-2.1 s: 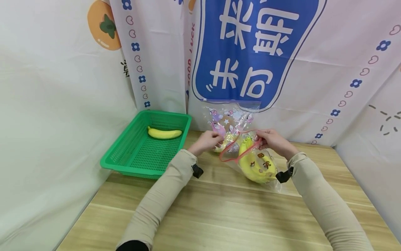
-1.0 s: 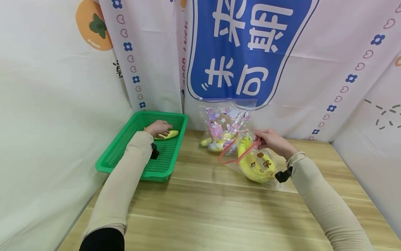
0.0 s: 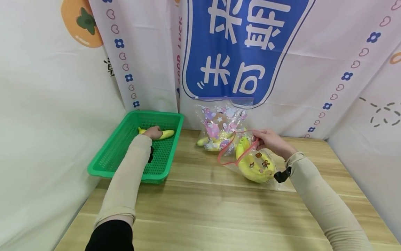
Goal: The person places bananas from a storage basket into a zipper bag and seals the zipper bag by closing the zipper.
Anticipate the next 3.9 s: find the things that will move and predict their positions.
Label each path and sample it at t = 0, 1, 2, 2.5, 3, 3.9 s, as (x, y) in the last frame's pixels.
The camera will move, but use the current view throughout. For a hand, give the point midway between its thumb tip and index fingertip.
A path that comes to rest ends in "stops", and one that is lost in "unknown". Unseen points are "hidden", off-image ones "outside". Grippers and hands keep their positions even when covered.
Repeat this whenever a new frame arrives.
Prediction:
yellow banana: (158, 135) (158, 136) (159, 147) (161, 151) (162, 151) (167, 150)
left hand: (156, 131) (152, 137) (151, 143) (154, 150) (157, 154) (158, 153)

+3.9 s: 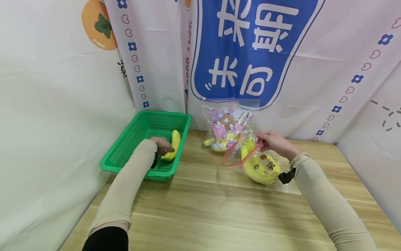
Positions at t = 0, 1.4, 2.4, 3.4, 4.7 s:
yellow banana: (174, 148) (174, 131) (208, 142) (231, 157) (254, 166)
left hand: (166, 151) (164, 135) (194, 145) (215, 155) (236, 162)

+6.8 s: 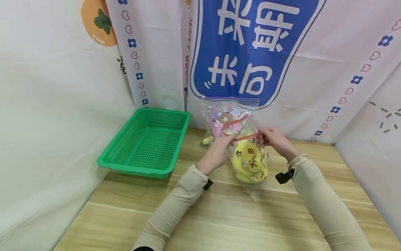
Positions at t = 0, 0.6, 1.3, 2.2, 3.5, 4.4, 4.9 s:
clear Mickey zipper bag with red zipper: (248, 156) (239, 153) (236, 152) (234, 155) (233, 159) stops
left hand: (228, 144) (218, 138) (211, 129) (202, 123) (212, 128) (236, 130) (242, 130)
right hand: (251, 133) (254, 118) (256, 125) (260, 133) (256, 133) stops

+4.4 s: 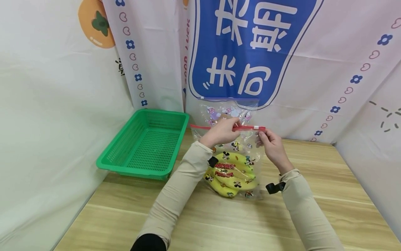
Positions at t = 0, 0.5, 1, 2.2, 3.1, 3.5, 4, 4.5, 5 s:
clear Mickey zipper bag with red zipper: (231, 162) (232, 163) (232, 164) (232, 165) (233, 164) (234, 165) (235, 165) (237, 166) (240, 165)
left hand: (235, 131) (240, 131) (249, 131) (244, 133) (230, 132) (226, 132) (221, 132) (216, 131) (213, 130)
right hand: (253, 134) (255, 133) (253, 133) (257, 133) (263, 133) (264, 133) (266, 134) (268, 135) (270, 135)

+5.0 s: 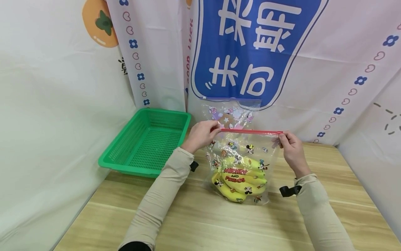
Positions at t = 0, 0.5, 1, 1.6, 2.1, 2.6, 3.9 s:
clear Mickey zipper bag with red zipper: (241, 166) (244, 166) (249, 165) (256, 163) (273, 161) (283, 156) hidden
left hand: (215, 130) (213, 131) (212, 130) (217, 129) (232, 131) (245, 125) unknown
right hand: (272, 136) (276, 136) (283, 136) (292, 135) (305, 130) (317, 127) unknown

